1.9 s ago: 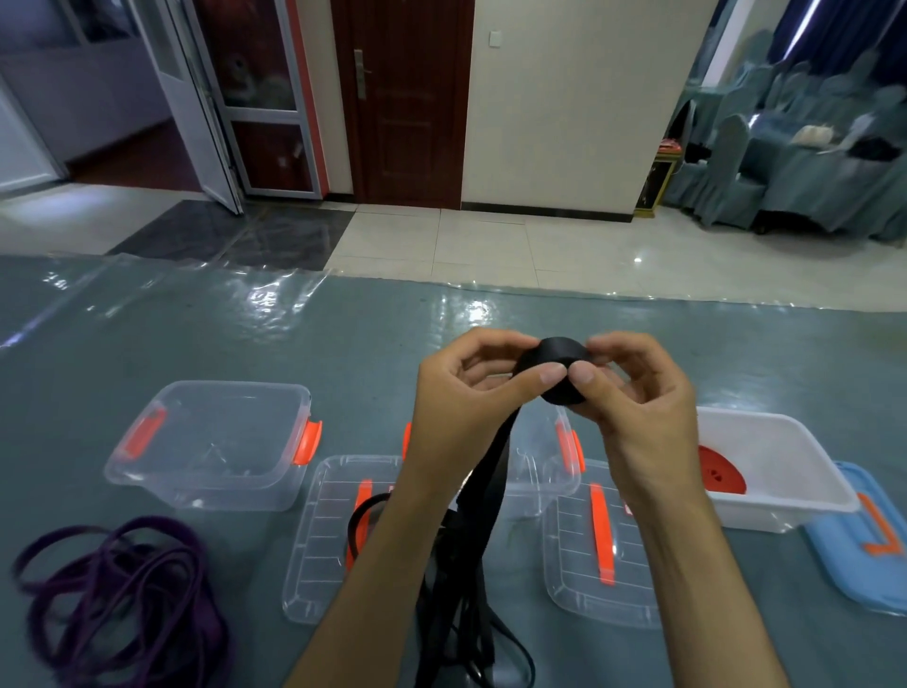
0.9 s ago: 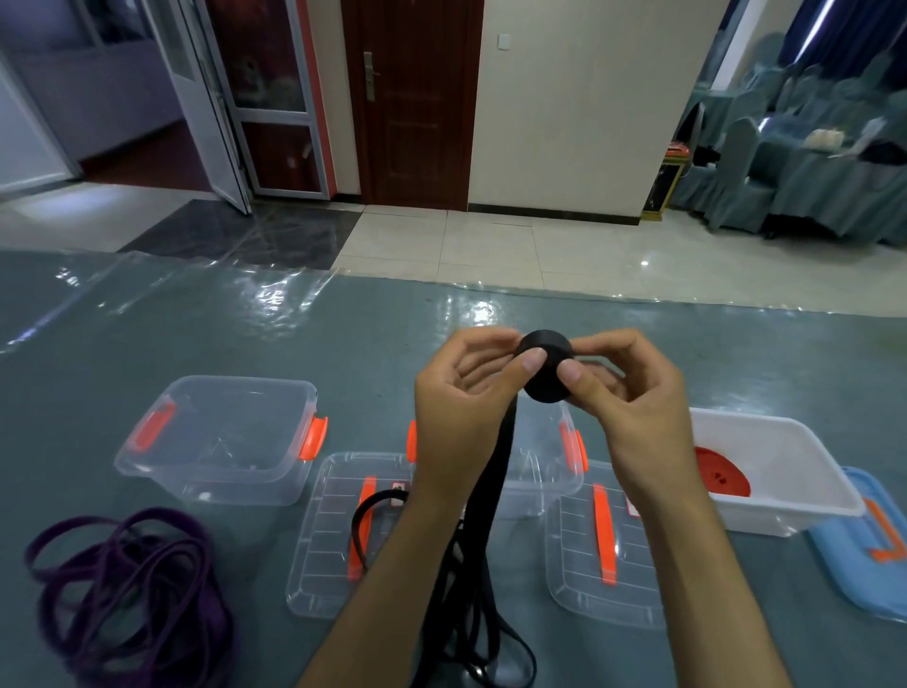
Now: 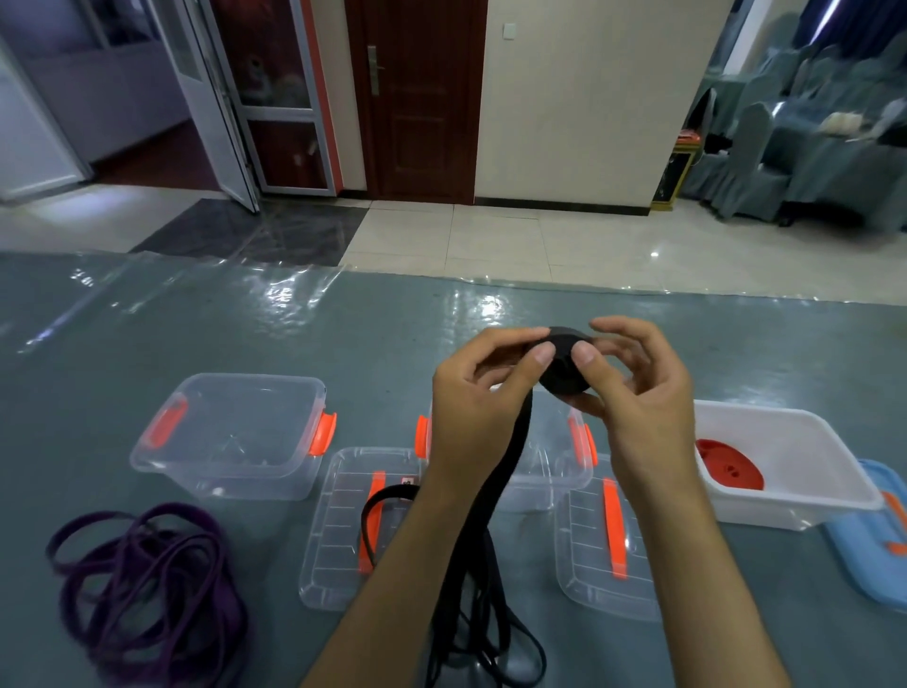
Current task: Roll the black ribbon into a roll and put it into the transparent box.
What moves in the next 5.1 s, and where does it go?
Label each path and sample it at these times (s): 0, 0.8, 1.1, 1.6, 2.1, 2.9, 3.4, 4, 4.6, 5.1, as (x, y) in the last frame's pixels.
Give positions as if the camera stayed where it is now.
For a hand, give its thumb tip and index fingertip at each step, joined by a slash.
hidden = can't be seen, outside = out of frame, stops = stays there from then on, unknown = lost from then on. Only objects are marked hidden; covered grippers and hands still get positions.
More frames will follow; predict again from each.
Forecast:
black ribbon: (564, 362) (545, 389) (560, 363) (547, 369) (559, 368) (551, 378) (529, 380) (540, 365) (544, 364) (552, 363)
left hand: (539, 353)/(541, 335) (543, 366)/(541, 346) (550, 371)/(543, 350) (540, 371)/(524, 322) (526, 364)/(531, 333) (526, 359)/(524, 334) (522, 356)/(517, 331) (516, 352)/(510, 329) (519, 365)/(508, 304) (530, 363)/(513, 317)
right hand: (580, 348)/(591, 330) (563, 376)/(583, 381) (580, 359)/(590, 315) (565, 354)/(556, 343) (595, 372)/(611, 319) (568, 371)/(592, 365) (553, 378)/(586, 372) (561, 367)/(583, 330) (579, 373)/(595, 353) (576, 372)/(614, 357)

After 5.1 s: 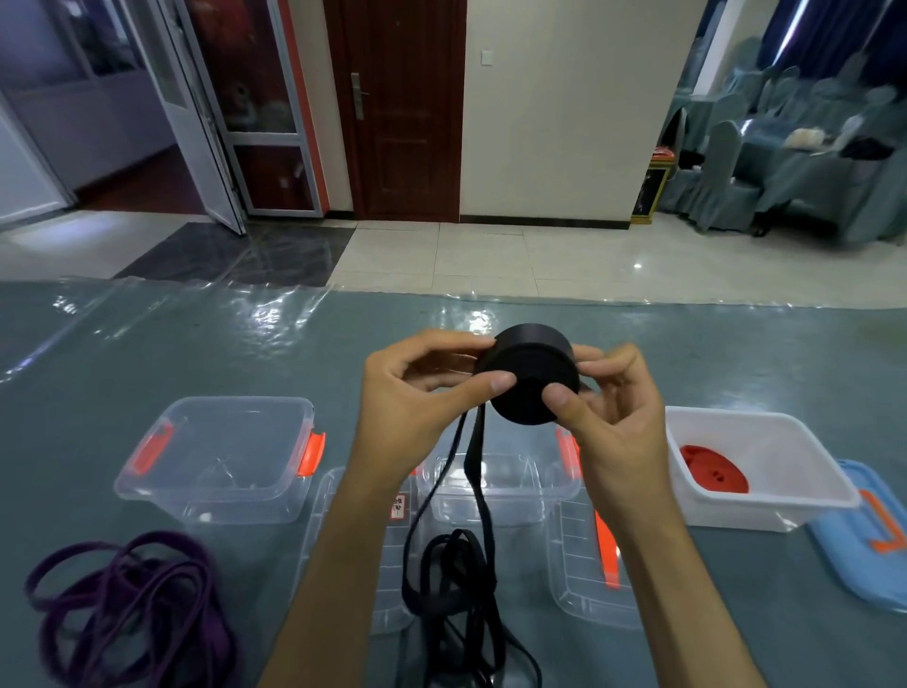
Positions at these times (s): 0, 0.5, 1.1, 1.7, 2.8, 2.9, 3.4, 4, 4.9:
black ribbon: (529, 374) (530, 375) (533, 376) (511, 396) (519, 410) (516, 402) (534, 397) (505, 419) (530, 403)
left hand: (507, 376)/(490, 333) (508, 365)/(491, 340) (509, 370)/(506, 333) (492, 377)/(483, 348) (496, 390)/(489, 363) (488, 385)/(484, 357) (500, 392)/(497, 357) (484, 377)/(479, 357) (499, 397)/(489, 364)
right hand: (551, 382)/(586, 367) (561, 370)/(581, 358) (555, 383)/(571, 353) (534, 391)/(553, 366) (539, 414)/(556, 379) (532, 403)/(542, 348) (531, 405)/(553, 342) (527, 399)/(555, 389) (544, 394)/(568, 350)

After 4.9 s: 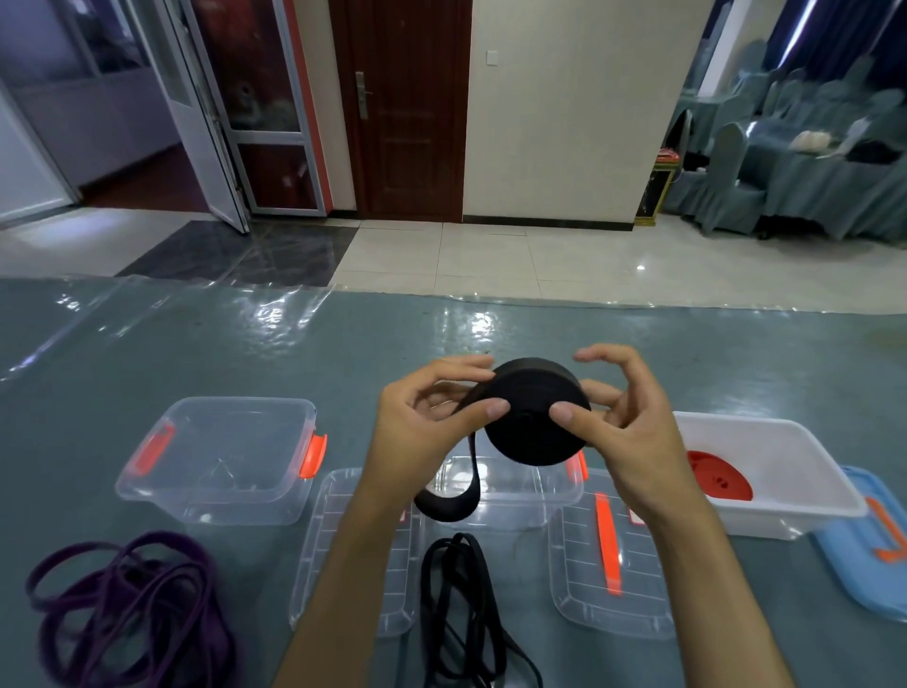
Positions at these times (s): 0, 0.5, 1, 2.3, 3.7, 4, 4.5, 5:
black ribbon: (534, 411) (541, 403) (534, 419) (540, 389) (488, 471) (490, 461) (489, 470) (489, 470)
black ribbon: (466, 617) (466, 617) (466, 617) (466, 617) (466, 617) (466, 617) (466, 617) (461, 637)
left hand: (504, 405)/(493, 371) (504, 396)/(492, 362) (497, 386)/(500, 373) (507, 396)/(493, 385) (474, 464)/(467, 461) (472, 455)/(466, 453) (441, 505)/(443, 504) (451, 668)/(433, 647)
right hand: (549, 403)/(574, 358) (552, 401)/(574, 348) (543, 407)/(557, 361) (584, 374)/(588, 391) (503, 470)/(505, 480) (509, 454)/(515, 442) (548, 530)/(542, 519) outside/(499, 651)

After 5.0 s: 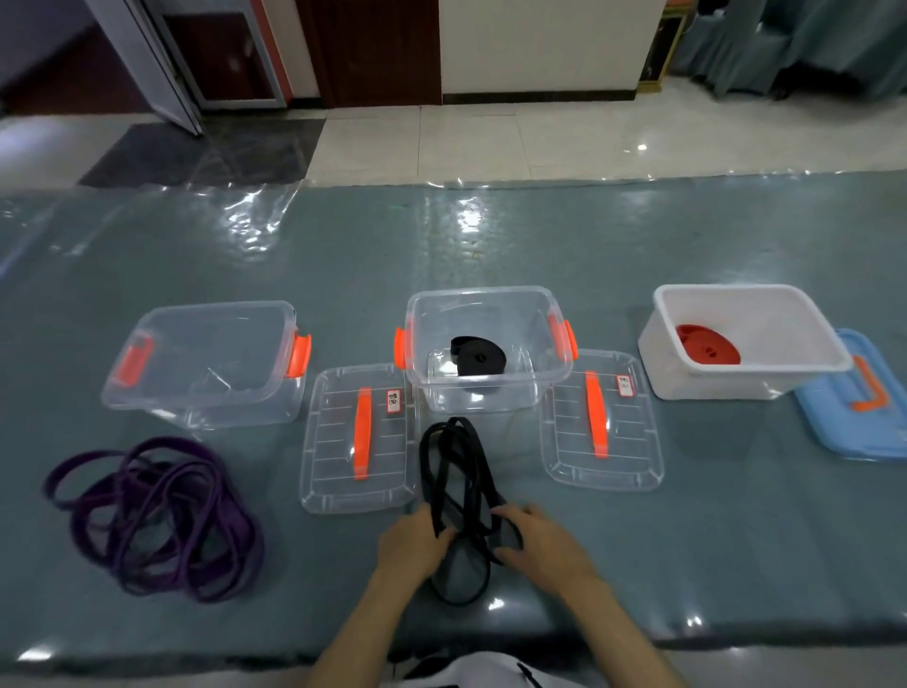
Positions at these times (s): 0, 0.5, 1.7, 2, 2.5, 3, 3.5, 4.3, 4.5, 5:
black ribbon: (462, 504) (470, 501) (457, 483) (461, 483) (459, 453) (477, 415) (500, 335) (488, 297) (473, 294) (472, 295)
left hand: (452, 527)/(435, 512) (427, 526)/(413, 529) (390, 422)/(395, 411) (398, 399)/(408, 383) (419, 350)/(435, 335) (523, 311)/(505, 293) (558, 270)/(537, 237) (520, 246)/(500, 217) (516, 235)/(498, 210) (528, 248)/(537, 191)
right hand: (496, 551)/(494, 510) (526, 496)/(529, 500) (522, 510)/(517, 497) (498, 471)/(499, 461) (462, 425)/(452, 417) (566, 280)/(540, 274) (556, 222)/(548, 204) (572, 212)/(580, 202) (509, 237)/(526, 229) (523, 188)/(499, 190)

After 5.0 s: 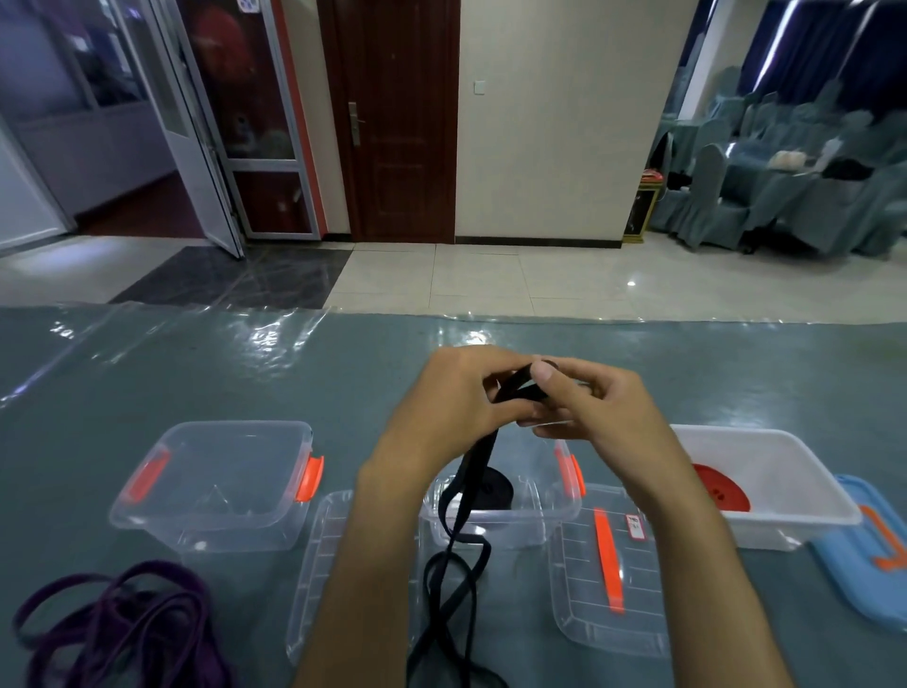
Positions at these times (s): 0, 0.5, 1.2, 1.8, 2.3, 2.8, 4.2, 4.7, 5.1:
black ribbon: (486, 433) (493, 427) (530, 379) (548, 370) (537, 369) (532, 375) (521, 351) (525, 369) (540, 365)
left hand: (541, 405)/(548, 360) (530, 403)/(533, 382) (539, 369)/(539, 338) (553, 366)/(544, 351) (550, 373)/(544, 352) (538, 376)/(540, 351) (520, 334)/(511, 313) (514, 374)/(522, 339) (535, 382)/(528, 345)
right hand: (538, 364)/(518, 361) (558, 356)/(546, 355) (565, 360)/(559, 369) (576, 349)/(554, 358) (569, 359)/(556, 356) (556, 370)/(544, 368) (536, 364)/(550, 336) (531, 385)/(543, 361) (560, 358)/(564, 333)

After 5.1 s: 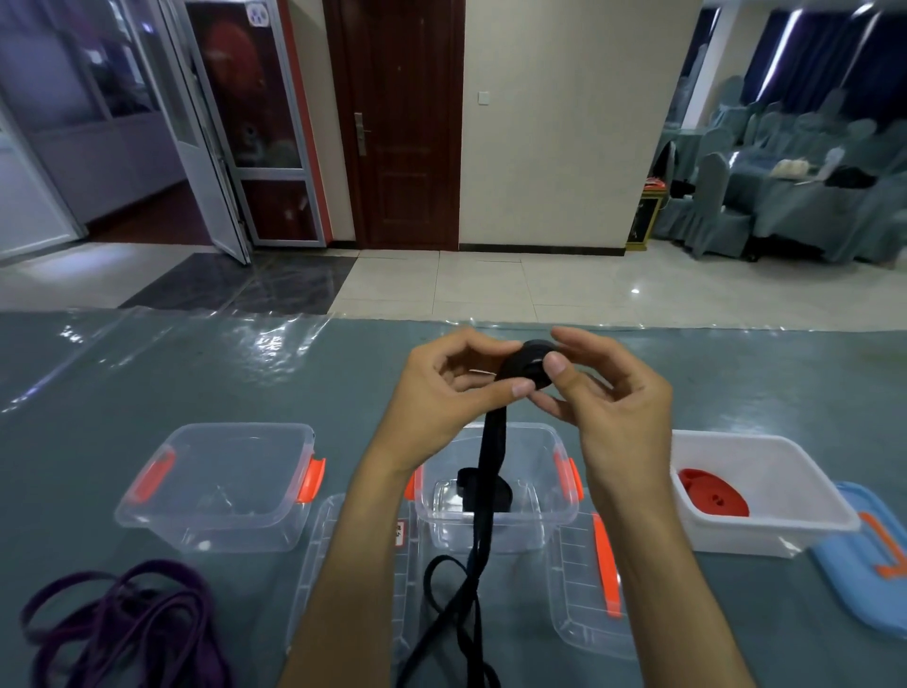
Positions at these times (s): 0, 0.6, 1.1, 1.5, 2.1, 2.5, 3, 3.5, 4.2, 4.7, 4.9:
black ribbon: (530, 366) (514, 369) (529, 362) (529, 360) (528, 361) (539, 354) (544, 360) (541, 353) (534, 378) (544, 374) (565, 356)
left hand: (525, 382)/(519, 346) (509, 361)/(500, 327) (524, 365)/(523, 329) (517, 351)/(525, 319) (525, 354)/(509, 340) (513, 344)/(528, 315) (522, 355)/(529, 321) (524, 345)/(525, 323) (525, 363)/(519, 324) (529, 368)/(522, 323) (528, 355)/(531, 319)
right hand: (550, 359)/(554, 335) (532, 382)/(545, 371) (545, 365)/(561, 363) (545, 362)/(563, 366) (531, 356)/(549, 350) (570, 347)/(578, 327) (568, 360)/(576, 340) (567, 346)/(574, 333) (566, 361)/(578, 371) (573, 375)/(599, 379) (587, 357)/(612, 312)

